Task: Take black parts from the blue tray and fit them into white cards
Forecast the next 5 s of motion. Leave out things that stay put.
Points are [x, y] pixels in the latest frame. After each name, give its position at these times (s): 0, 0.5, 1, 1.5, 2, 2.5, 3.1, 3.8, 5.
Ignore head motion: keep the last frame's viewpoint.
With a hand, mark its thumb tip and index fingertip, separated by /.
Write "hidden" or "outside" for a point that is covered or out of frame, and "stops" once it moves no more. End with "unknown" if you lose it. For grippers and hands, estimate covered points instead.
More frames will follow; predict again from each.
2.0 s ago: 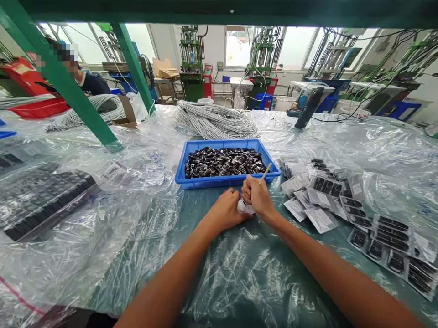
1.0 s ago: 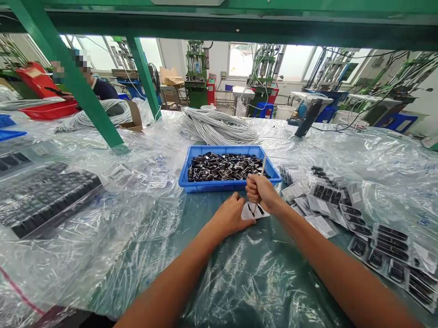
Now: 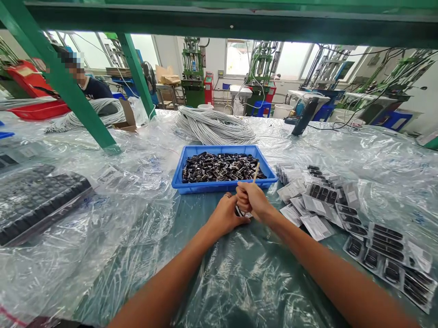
thin wooden stick: [253, 185] [254, 200] [255, 216] stops
white blister card: [243, 212] [234, 183] [203, 180] [198, 169] [198, 173] [206, 167] [201, 168] [196, 170] [193, 172]
left hand: [248, 221]/[243, 208] [229, 184]/[227, 176] [202, 171]/[204, 172] [199, 166]/[200, 170] [198, 170]/[197, 171] [207, 172]/[207, 162] [207, 174]/[205, 162] [196, 171]/[198, 167] [201, 172]/[198, 170]
right hand: [237, 177]/[248, 192] [252, 185]/[250, 183] [198, 174]/[200, 174] [202, 179]/[194, 168] [199, 180]/[198, 173] [210, 169]/[203, 165] [205, 173]/[200, 163] [204, 176]/[197, 165] [202, 178]/[195, 168]

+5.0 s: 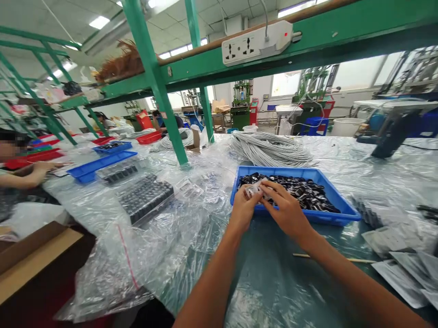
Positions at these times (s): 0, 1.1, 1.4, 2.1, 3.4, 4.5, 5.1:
thin wooden stick: [333, 259] [333, 259] [333, 259] [333, 259] hidden hidden [328, 210]
white blister card: hidden hidden hidden hidden outside [303, 258] [299, 243]
white blister card: hidden hidden hidden hidden hidden [341, 243] [354, 244]
left hand: [262, 191]/[257, 188] [254, 186]/[253, 183] [260, 190]/[254, 185] [254, 191]/[251, 188] [295, 217]/[298, 216] [306, 281]/[303, 242] [303, 262]/[295, 239]
right hand: [262, 197]/[256, 186] [266, 192]/[258, 181] [259, 198]/[253, 185] [260, 196]/[256, 196] outside/[418, 263] [355, 253]/[342, 243] [307, 192]/[312, 221]

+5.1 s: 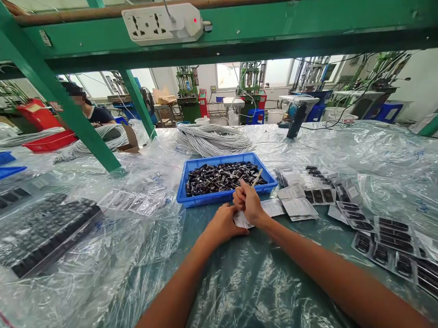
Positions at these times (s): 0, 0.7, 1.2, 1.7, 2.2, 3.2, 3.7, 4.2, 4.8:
thin wooden stick: [252, 188] [252, 191] [256, 188] [263, 184] [259, 188] [231, 249] stops
white blister card: [243, 220] [244, 219] [245, 218] [250, 216] [251, 219] [195, 188] [204, 174] [209, 182] [206, 183]
left hand: [247, 234]/[240, 218] [248, 229]/[240, 218] [251, 224]/[243, 212] [250, 227]/[242, 214] [252, 229]/[242, 218] [193, 180]/[193, 180] [205, 163]/[201, 166] [211, 168]/[207, 170] [209, 170]/[204, 170]
right hand: [239, 176]/[246, 199] [238, 187]/[251, 201] [241, 183]/[250, 199] [250, 176]/[261, 191] [243, 191]/[258, 199] [199, 185]/[192, 179] [208, 174]/[204, 167] [211, 172]/[210, 175] [213, 177]/[208, 173]

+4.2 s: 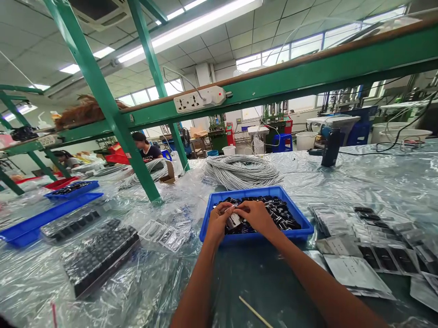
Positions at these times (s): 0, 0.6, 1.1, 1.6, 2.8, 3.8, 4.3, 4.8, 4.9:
thin wooden stick: [257, 313] [257, 313] [257, 313] [257, 313] [257, 313] [257, 313] [257, 313] [257, 313] outside
white blister card: [233, 220] [230, 220] [228, 209] [233, 218] [237, 219] [229, 213] [235, 210] [184, 212] hidden
left hand: [236, 206]/[232, 206] [234, 207]/[229, 205] [224, 204]/[224, 202] [235, 209]/[234, 203] [236, 210]/[240, 215] [233, 208]/[233, 207] [236, 208]/[235, 208] [189, 207]/[182, 202] [205, 203]/[203, 197]
right hand: [236, 208]/[235, 212] [238, 214]/[233, 208] [244, 203]/[242, 200] [233, 212]/[232, 209] [242, 211]/[237, 206] [234, 213]/[229, 209] [239, 212]/[235, 212] [252, 270]/[259, 270] outside

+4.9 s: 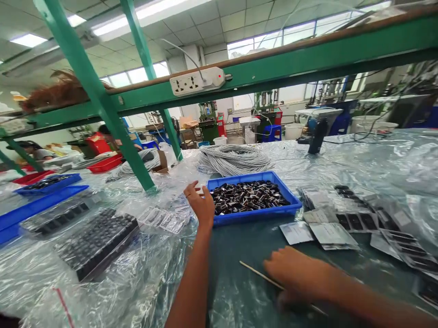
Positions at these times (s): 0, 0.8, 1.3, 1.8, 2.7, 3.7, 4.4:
thin wooden stick: [281, 287] [301, 214] [301, 223] [298, 216] [301, 222] [262, 241] [262, 241]
white blister card: [296, 233] [292, 250] [289, 250] [289, 247] [287, 248] [257, 210] [219, 198]
left hand: [204, 187]/[201, 182] [288, 263]/[289, 246] [290, 263]/[292, 249] [295, 264]/[284, 240] [295, 267]/[281, 246] [257, 213]/[254, 201] [221, 199]/[223, 198]
right hand: [271, 283]/[277, 284] [289, 199]/[299, 219] [284, 219]/[303, 237] [283, 206]/[295, 226] [284, 209]/[293, 233] [281, 218]/[273, 208] [223, 203]/[222, 196]

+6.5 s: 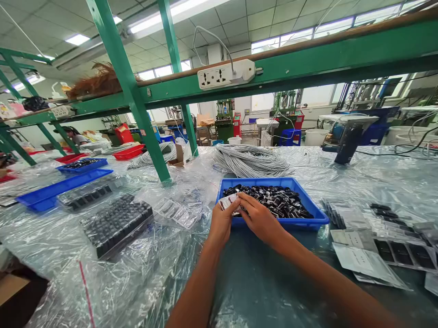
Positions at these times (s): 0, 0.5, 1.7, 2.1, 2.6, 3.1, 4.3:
thin wooden stick: [286, 256] [286, 256] hidden hidden [316, 233] [319, 234] [313, 235]
white blister card: [230, 202] [231, 203] [152, 219] stops
white blister card: [364, 261] [364, 261] [366, 255] [299, 257] [302, 263] [297, 261] [296, 262]
left hand: [240, 200]/[237, 196] [239, 203]/[234, 198] [279, 234]/[286, 231] [275, 237]/[274, 236] [305, 278]/[293, 253] [304, 274]/[291, 251] [306, 273]/[294, 255]
right hand: [241, 209]/[233, 197] [239, 208]/[238, 201] [369, 268]/[358, 249] [301, 265]/[297, 246] [309, 204]/[317, 233] [292, 221]/[308, 247] [285, 228]/[305, 248]

